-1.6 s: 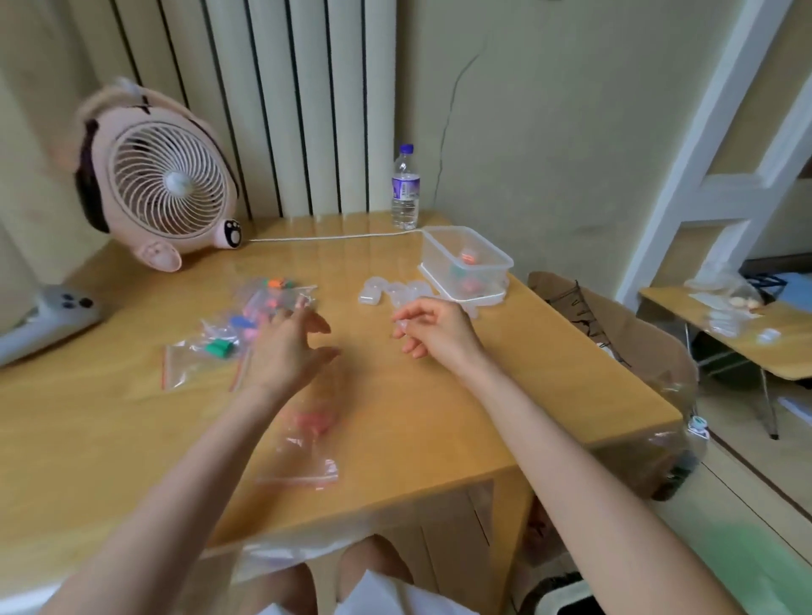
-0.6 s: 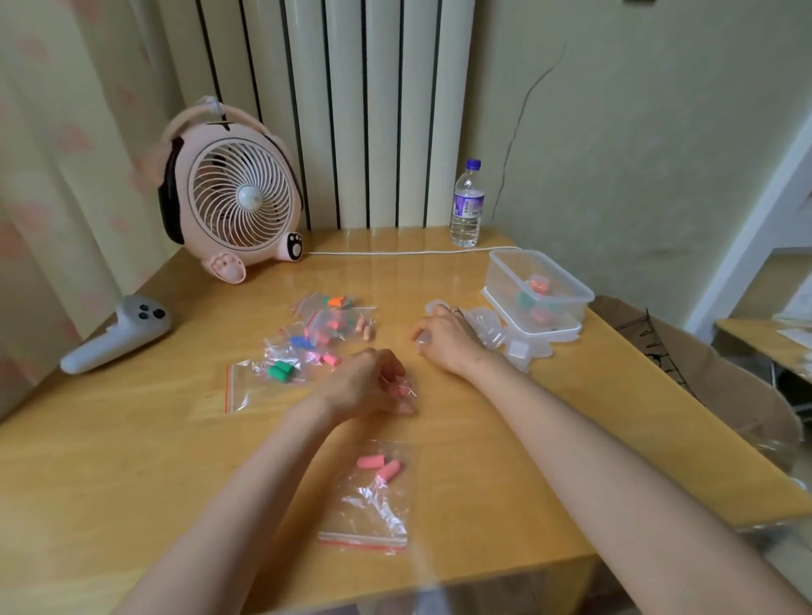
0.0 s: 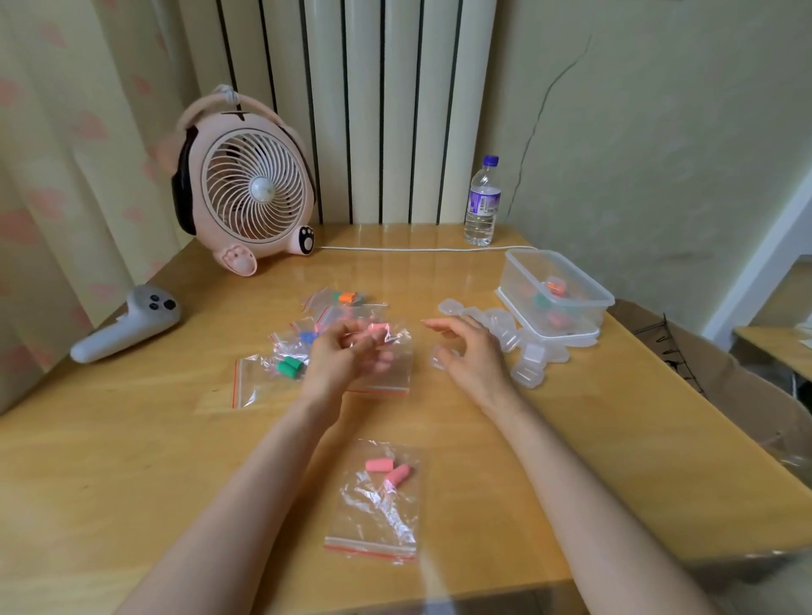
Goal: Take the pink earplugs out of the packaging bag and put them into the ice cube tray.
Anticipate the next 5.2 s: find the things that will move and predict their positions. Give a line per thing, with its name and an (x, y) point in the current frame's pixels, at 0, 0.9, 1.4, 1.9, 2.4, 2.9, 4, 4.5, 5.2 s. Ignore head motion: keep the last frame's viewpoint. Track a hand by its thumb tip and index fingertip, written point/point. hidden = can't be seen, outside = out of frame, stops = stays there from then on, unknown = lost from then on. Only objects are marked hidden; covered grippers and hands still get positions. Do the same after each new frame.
clear zip bag: (384, 361) (391, 366) (391, 373) (396, 375) (413, 375) (428, 391) (399, 358) (400, 359) (408, 364)
pair of pink earplugs: (379, 331) (395, 376) (384, 385) (389, 384) (403, 391) (421, 413) (411, 334) (414, 336) (420, 364)
left hand: (385, 334)/(379, 330) (400, 331)/(405, 332) (409, 354)/(386, 361) (405, 354)/(404, 342) (421, 348)/(411, 342) (407, 357)/(405, 359) (373, 368)/(373, 379) (379, 361)/(376, 377) (378, 343)/(374, 369)
right hand: (436, 349)/(422, 326) (414, 337)/(424, 319) (408, 362)/(403, 344) (414, 358)/(422, 353) (427, 354)/(449, 351) (413, 350)/(424, 351) (437, 335)/(436, 321) (434, 330)/(430, 312) (440, 329)/(439, 304)

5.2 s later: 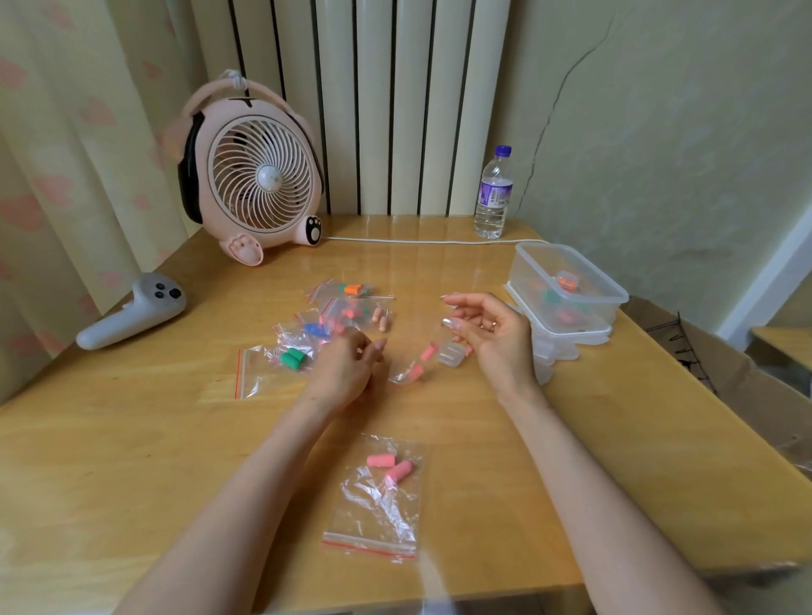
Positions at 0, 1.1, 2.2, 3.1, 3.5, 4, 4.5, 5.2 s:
clear zip bag: (412, 359) (384, 340) hidden hidden hidden (376, 371) hidden hidden
pair of pink earplugs: (422, 361) (427, 428) (427, 428) (427, 428) (427, 428) (419, 431) (443, 337) (427, 363)
small clear plastic case: (452, 355) (449, 353) (413, 345) (413, 351) (393, 343) (385, 336) (403, 350) (414, 356)
left hand: (382, 337)/(378, 363) (383, 321)/(389, 327) (431, 363)/(418, 333) (438, 378)/(404, 341) (417, 366)/(385, 338) (399, 340)/(362, 325) (417, 367)/(385, 340) (430, 379)/(400, 346)
right hand: (446, 324)/(445, 299) (453, 334)/(442, 316) (413, 348)/(412, 314) (414, 338)/(407, 330) (403, 388)/(411, 370) (416, 440)/(407, 432) (432, 356)/(425, 339) (420, 348)/(417, 340)

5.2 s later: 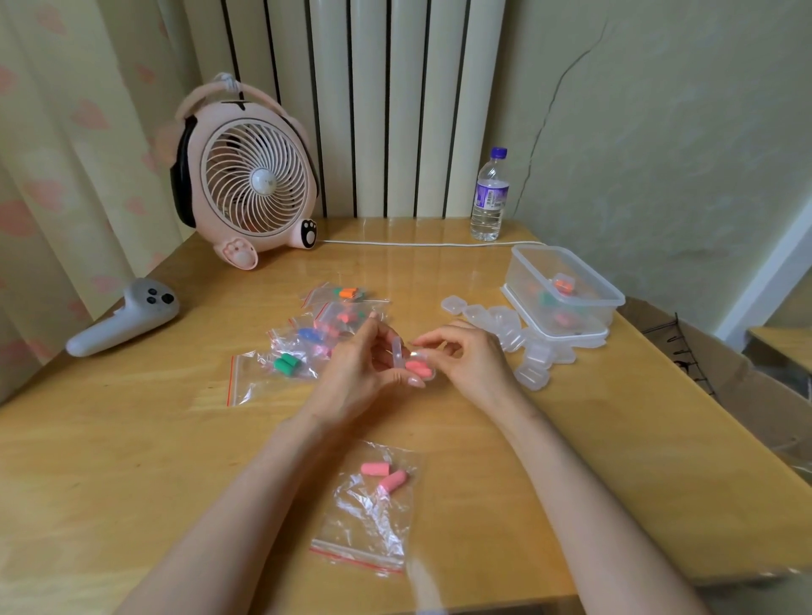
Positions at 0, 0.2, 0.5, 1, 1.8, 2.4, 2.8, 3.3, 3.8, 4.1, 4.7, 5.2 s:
clear zip bag: hidden hidden hidden hidden (445, 359) (753, 614) outside outside outside outside hidden hidden
clear zip bag: (368, 508) (368, 508) (368, 508) (368, 508) (368, 508) (368, 508) (368, 508) (368, 508) (368, 508) (368, 508) (372, 470) (388, 356)
pair of pink earplugs: (420, 369) (414, 362) (419, 355) (466, 323) (574, 285) hidden hidden hidden hidden hidden hidden hidden
pair of pink earplugs: (384, 476) (384, 476) (384, 476) (384, 476) (384, 476) (384, 476) (384, 476) (384, 476) (384, 476) (388, 467) (396, 450) (401, 365)
small clear plastic case: (409, 361) (410, 359) (419, 351) (466, 322) (574, 285) hidden hidden hidden hidden hidden hidden hidden
left hand: (425, 384)/(395, 351) (427, 384)/(399, 348) (421, 361)/(403, 335) (371, 365)/(363, 364) (436, 354)/(431, 357) (626, 434)/(613, 442) outside outside (698, 487)/(708, 489) (515, 427)/(515, 429) (375, 387)/(365, 388) (365, 341)/(354, 324)
right hand: (415, 353)/(412, 345) (413, 336)/(409, 340) (418, 353)/(419, 325) (469, 324)/(473, 314) (466, 356)/(458, 323) (779, 576)/(769, 563) outside outside outside (644, 393)/(624, 384) (404, 421)/(402, 438) (423, 345)/(431, 361)

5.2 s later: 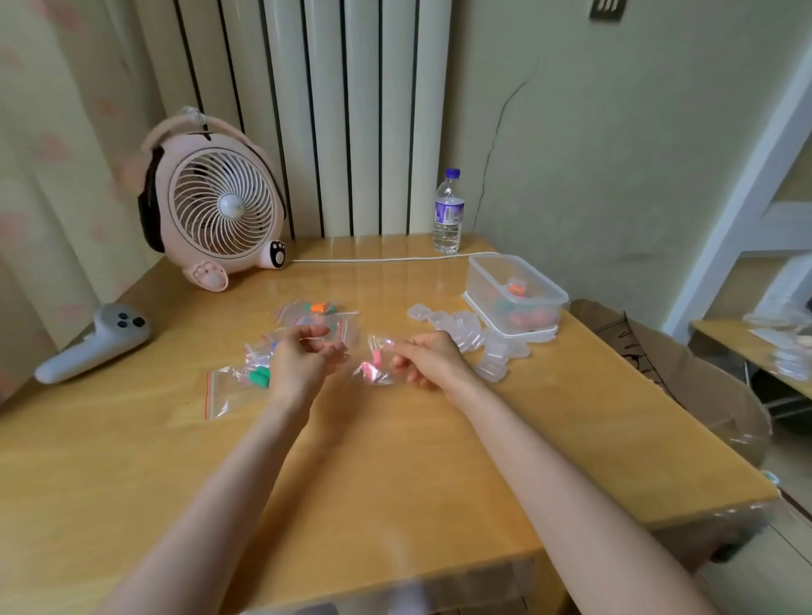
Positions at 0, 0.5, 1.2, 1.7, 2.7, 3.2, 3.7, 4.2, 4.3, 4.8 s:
clear zip bag: (359, 359) (372, 379) (364, 383) (356, 384) (355, 358) (365, 361) (370, 359) (357, 328) (349, 331) (344, 358)
pair of pink earplugs: (372, 368) (377, 403) (370, 409) (355, 412) (376, 370) (383, 346) (358, 389) (347, 385) stops
left hand: (337, 349)/(325, 334) (362, 343)/(352, 325) (367, 355)/(360, 349) (367, 356)/(363, 356) (329, 337)/(328, 360) (340, 354)/(343, 377) (339, 370)/(347, 385) (318, 323)/(321, 341) (305, 322)/(313, 338) (327, 336)/(320, 321)
right hand: (391, 349)/(399, 363) (377, 344)/(378, 344) (374, 367)/(382, 357) (376, 372)/(367, 366) (388, 364)/(380, 359) (406, 349)/(408, 345) (404, 342)/(410, 339) (424, 319)/(422, 325) (423, 327)/(421, 330) (394, 331)/(389, 324)

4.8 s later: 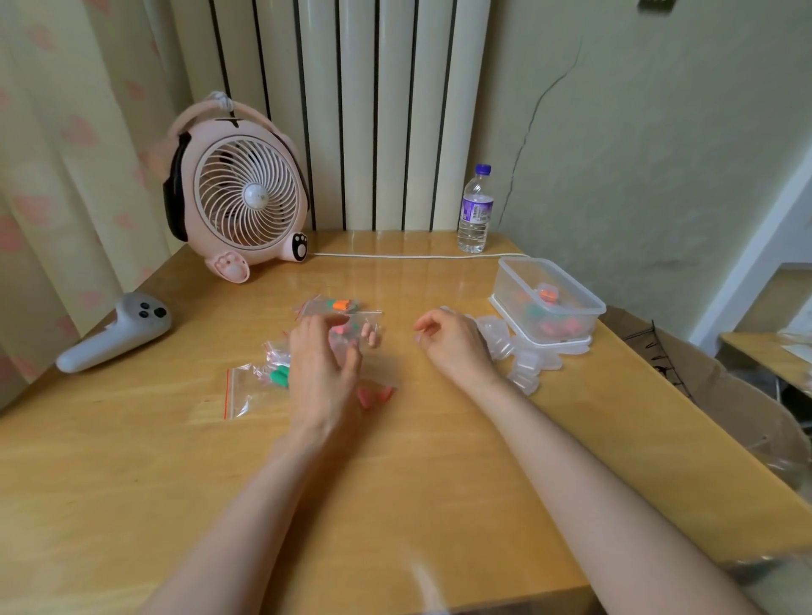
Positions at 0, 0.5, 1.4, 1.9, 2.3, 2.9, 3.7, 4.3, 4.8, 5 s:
pair of pink earplugs: (374, 397) (374, 397) (374, 397) (374, 397) (374, 397) (368, 389) (390, 365) (391, 364) (385, 363) (396, 365)
small clear plastic case: (439, 318) (433, 320) (389, 363) (367, 361) (360, 355) (353, 350) (372, 357) (383, 359) (385, 360) (396, 362)
left hand: (353, 339)/(345, 322) (374, 349)/(374, 332) (412, 388)/(385, 352) (387, 372)/(361, 351) (382, 364)/(346, 344) (361, 350)/(326, 336) (391, 374)/(369, 340) (401, 373)/(376, 341) (408, 374)/(387, 343) (361, 363)/(357, 348)
right hand: (420, 335)/(415, 327) (442, 324)/(431, 316) (379, 368)/(389, 348) (416, 372)/(399, 350) (401, 371)/(398, 370) (371, 383)/(371, 374) (384, 373)/(386, 354) (397, 347)/(395, 330) (389, 354)/(390, 335) (400, 355)/(402, 333)

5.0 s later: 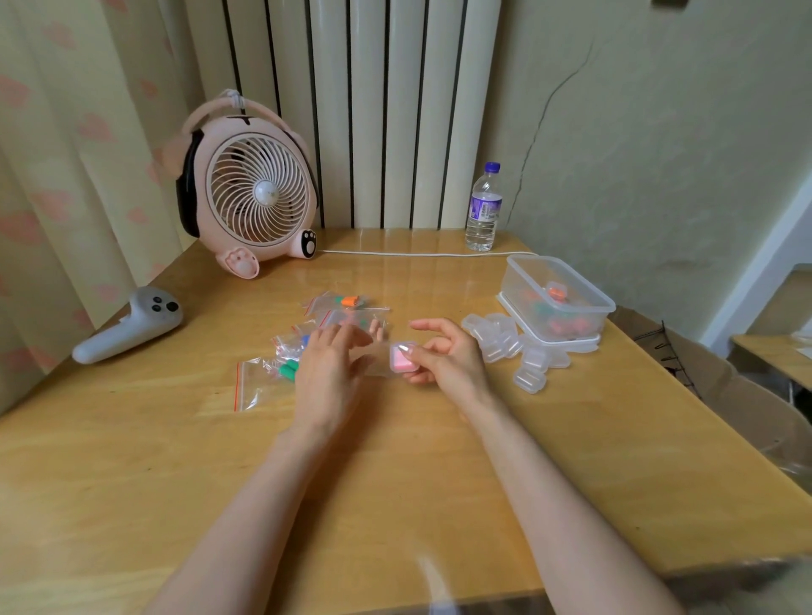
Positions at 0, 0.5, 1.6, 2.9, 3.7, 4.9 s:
clear zip bag: hidden hidden (500, 379) outside hidden hidden
clear zip bag with pink earplugs: hidden hidden (335, 360) (335, 360) (335, 360) (370, 344)
pair of pink earplugs: (403, 360) (431, 335) (585, 296) hidden hidden hidden
small clear plastic case: (403, 358) (431, 333) (585, 296) hidden hidden hidden
left hand: (369, 358)/(365, 344) (367, 364)/(369, 363) (502, 345)/(492, 341) outside (482, 370)/(479, 361) (348, 320)/(342, 303)
right hand: (408, 351)/(410, 329) (437, 331)/(440, 327) (529, 349)/(535, 344) outside (591, 352)/(588, 344) (397, 342)/(400, 313)

